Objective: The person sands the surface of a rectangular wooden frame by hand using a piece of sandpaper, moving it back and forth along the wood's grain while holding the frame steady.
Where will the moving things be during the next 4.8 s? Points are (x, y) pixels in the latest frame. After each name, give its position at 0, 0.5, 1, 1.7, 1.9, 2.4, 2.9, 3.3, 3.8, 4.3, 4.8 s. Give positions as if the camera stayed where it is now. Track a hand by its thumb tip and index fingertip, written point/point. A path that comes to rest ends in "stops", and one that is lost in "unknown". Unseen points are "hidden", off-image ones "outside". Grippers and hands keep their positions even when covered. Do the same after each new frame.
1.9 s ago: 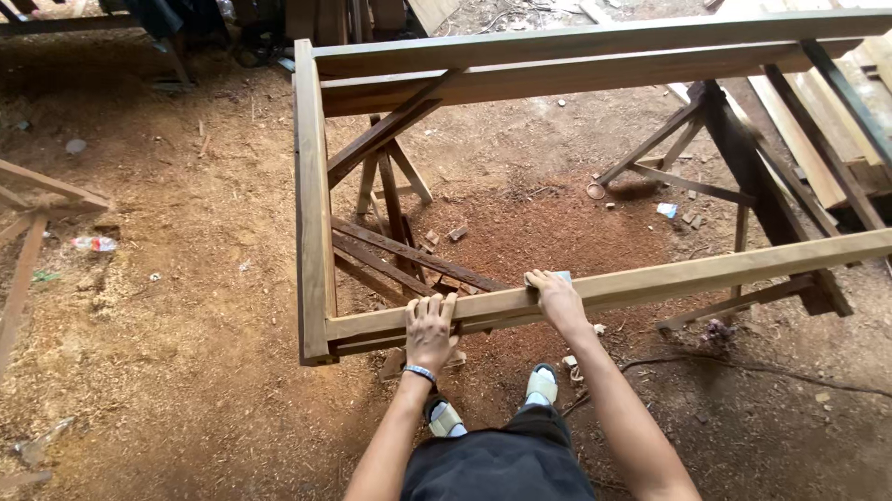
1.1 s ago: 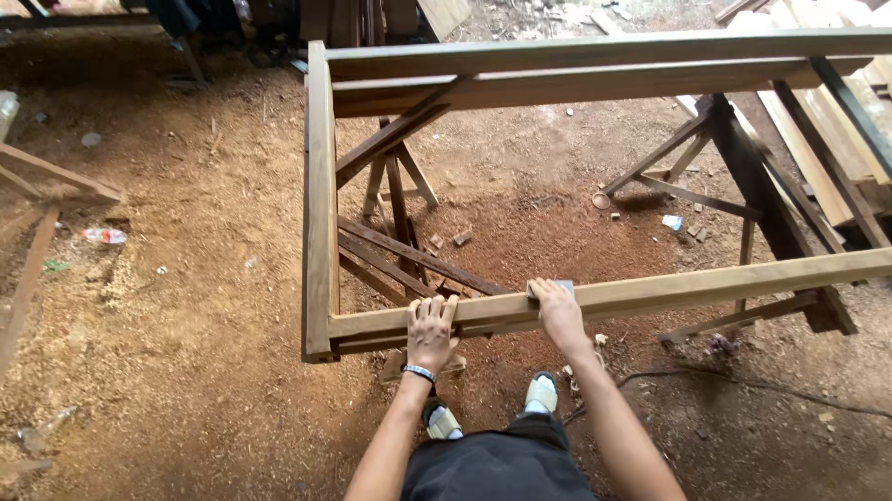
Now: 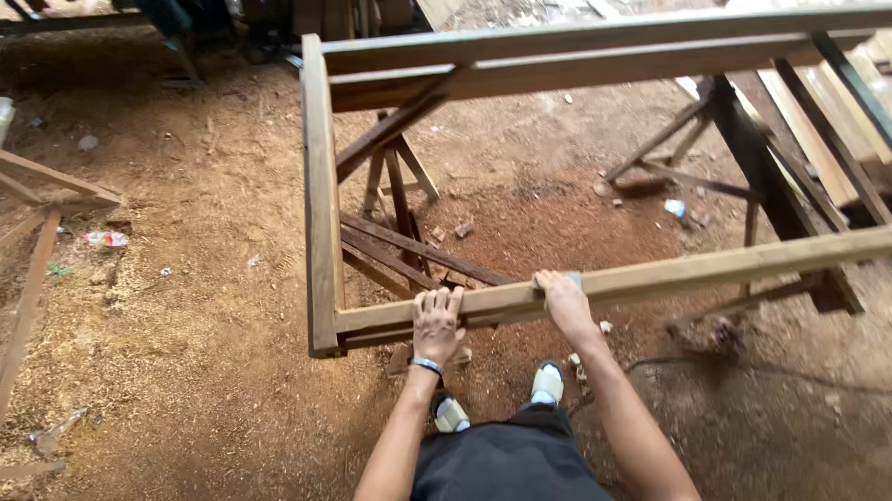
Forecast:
small gray-blue sandpaper sheet: (560, 281) (539, 284) (551, 277) (548, 278) (547, 281) (555, 267) (556, 267) (560, 274) (557, 269) (549, 279) (559, 271)
left hand: (463, 326)/(460, 288) (459, 327)/(457, 288) (460, 325)/(458, 284) (483, 313)/(456, 288) (509, 311)/(482, 280) (506, 311)/(496, 273) (500, 309)/(490, 270) (495, 305)/(480, 272) (497, 310)/(480, 275) stops

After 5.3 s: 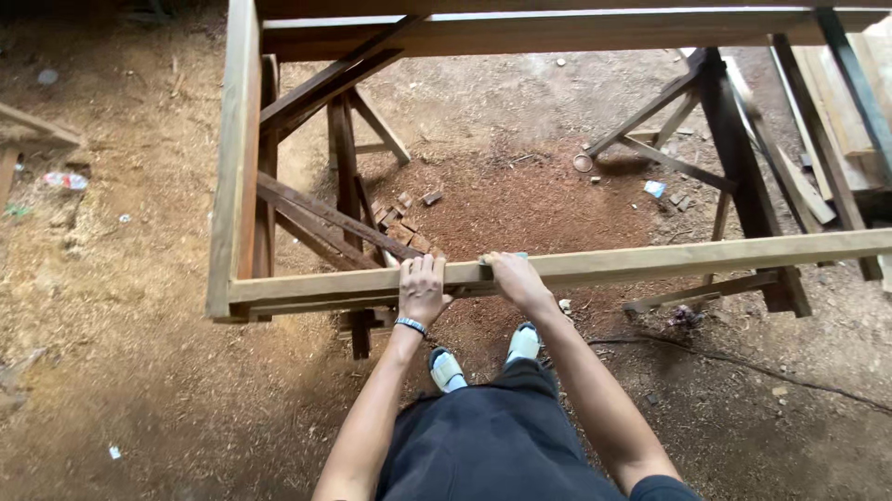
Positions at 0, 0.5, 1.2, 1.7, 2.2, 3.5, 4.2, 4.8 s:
small gray-blue sandpaper sheet: (502, 259) (486, 270) (503, 274) (495, 270) (512, 274) (505, 265) (529, 267) (512, 271)
right hand: (493, 262)/(486, 259) (490, 291)/(468, 261) (507, 290)/(493, 261) (506, 268)/(491, 259) (520, 299)/(497, 266) (511, 281)/(485, 262) (531, 289)/(517, 257) (512, 294)/(496, 261)

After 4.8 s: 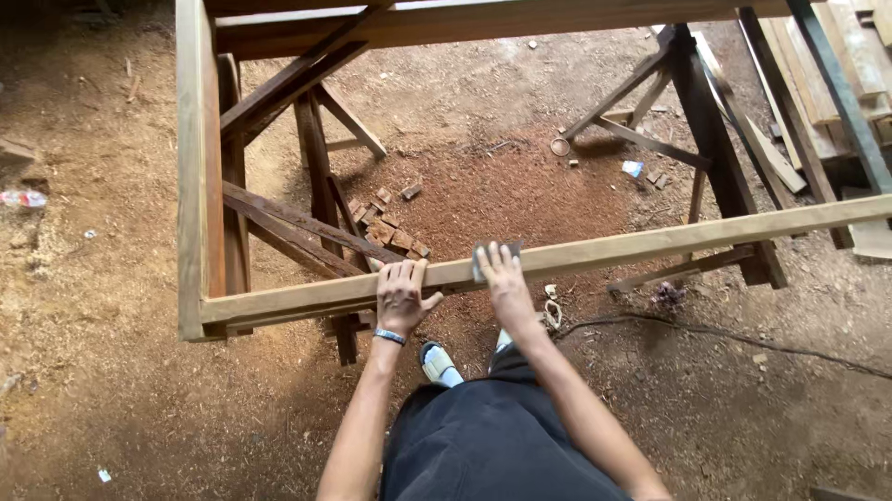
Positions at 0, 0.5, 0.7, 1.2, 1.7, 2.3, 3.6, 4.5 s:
small gray-blue sandpaper sheet: (496, 260) (505, 272) (528, 265) (529, 242) (553, 240) (565, 232) (552, 244) (525, 256)
left hand: (444, 299)/(423, 264) (440, 299)/(421, 264) (450, 294)/(432, 262) (490, 282)/(475, 248) (490, 279)/(473, 243) (485, 281)/(468, 245) (487, 276)/(470, 241) (491, 281)/(476, 247)
right hand: (498, 283)/(480, 251) (508, 281)/(493, 258) (535, 288)/(519, 254) (535, 258)/(520, 233) (550, 249)/(534, 240) (563, 242)/(558, 238) (556, 256)/(543, 228) (534, 273)/(515, 245)

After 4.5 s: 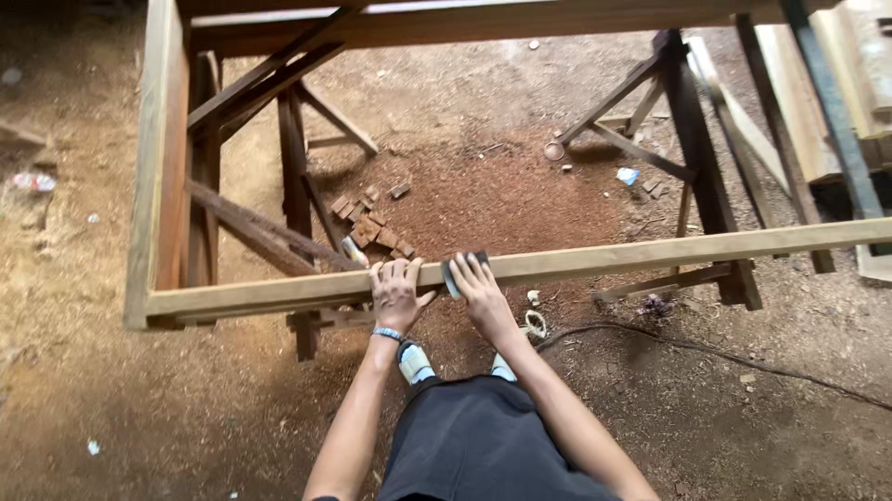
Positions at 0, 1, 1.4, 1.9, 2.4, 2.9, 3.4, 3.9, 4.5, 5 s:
small gray-blue sandpaper sheet: (466, 271) (542, 273) (529, 263) (536, 253) (521, 253) (524, 260) (521, 261) (517, 275) (524, 273) (530, 273)
left hand: (433, 294)/(417, 259) (462, 292)/(437, 255) (500, 293)/(493, 253) (505, 286)/(492, 250) (498, 294)/(488, 249) (501, 292)/(497, 254) (495, 294)/(492, 260) (506, 299)/(491, 270) (488, 286)/(491, 275) (506, 303)/(492, 277)
right hand: (475, 289)/(455, 260) (544, 285)/(535, 257) (538, 289)/(522, 254) (531, 268)/(523, 245) (519, 269)/(513, 251) (516, 277)/(508, 260) (523, 277)/(511, 256) (522, 291)/(510, 262) (530, 281)/(521, 267) (531, 293)/(521, 267)

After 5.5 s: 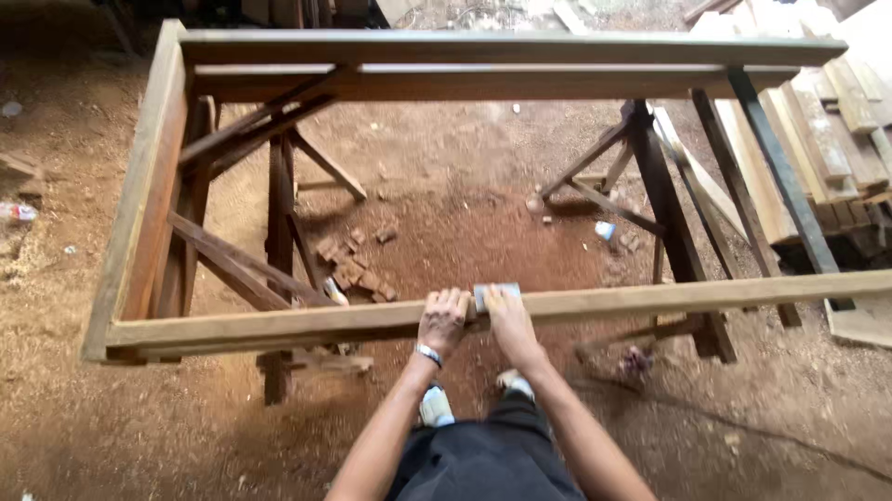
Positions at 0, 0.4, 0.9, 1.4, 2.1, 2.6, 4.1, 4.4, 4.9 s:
small gray-blue sandpaper sheet: (496, 295) (497, 307) (497, 297) (496, 306) (494, 289) (504, 290) (527, 287) (531, 287) (538, 289)
left hand: (475, 324)/(466, 300) (465, 306)/(465, 294) (466, 315)/(467, 295) (460, 306)/(464, 297) (478, 321)/(463, 294) (477, 316)/(466, 290) (474, 320)/(460, 291) stops
right hand: (496, 313)/(485, 290) (502, 319)/(489, 289) (502, 324)/(491, 294) (488, 325)/(488, 297) (500, 313)/(489, 282) (506, 315)/(495, 286) (534, 304)/(525, 280) (543, 301)/(527, 277) (548, 300)/(537, 279)

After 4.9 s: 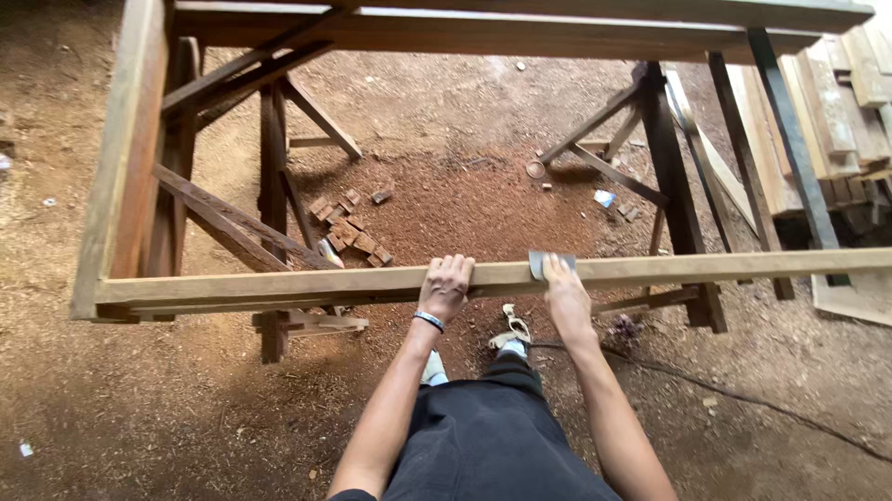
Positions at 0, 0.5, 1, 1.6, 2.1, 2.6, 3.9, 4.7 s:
small gray-blue sandpaper sheet: (552, 264) (558, 275) (571, 264) (572, 259) (573, 252) (577, 244) (558, 233) (553, 236)
left hand: (480, 293)/(467, 267) (475, 291)/(468, 269) (491, 294)/(465, 269) (466, 243)/(447, 268) (453, 236)/(431, 272) (454, 229)/(436, 247) (432, 207)/(420, 241) (523, 259)/(508, 239)
right hand: (561, 276)/(551, 254) (557, 296)/(559, 266) (578, 270)/(561, 248) (587, 271)/(565, 248) (569, 258)/(565, 259) (577, 261)/(568, 236) (567, 236)/(547, 224) (549, 260)/(542, 229)

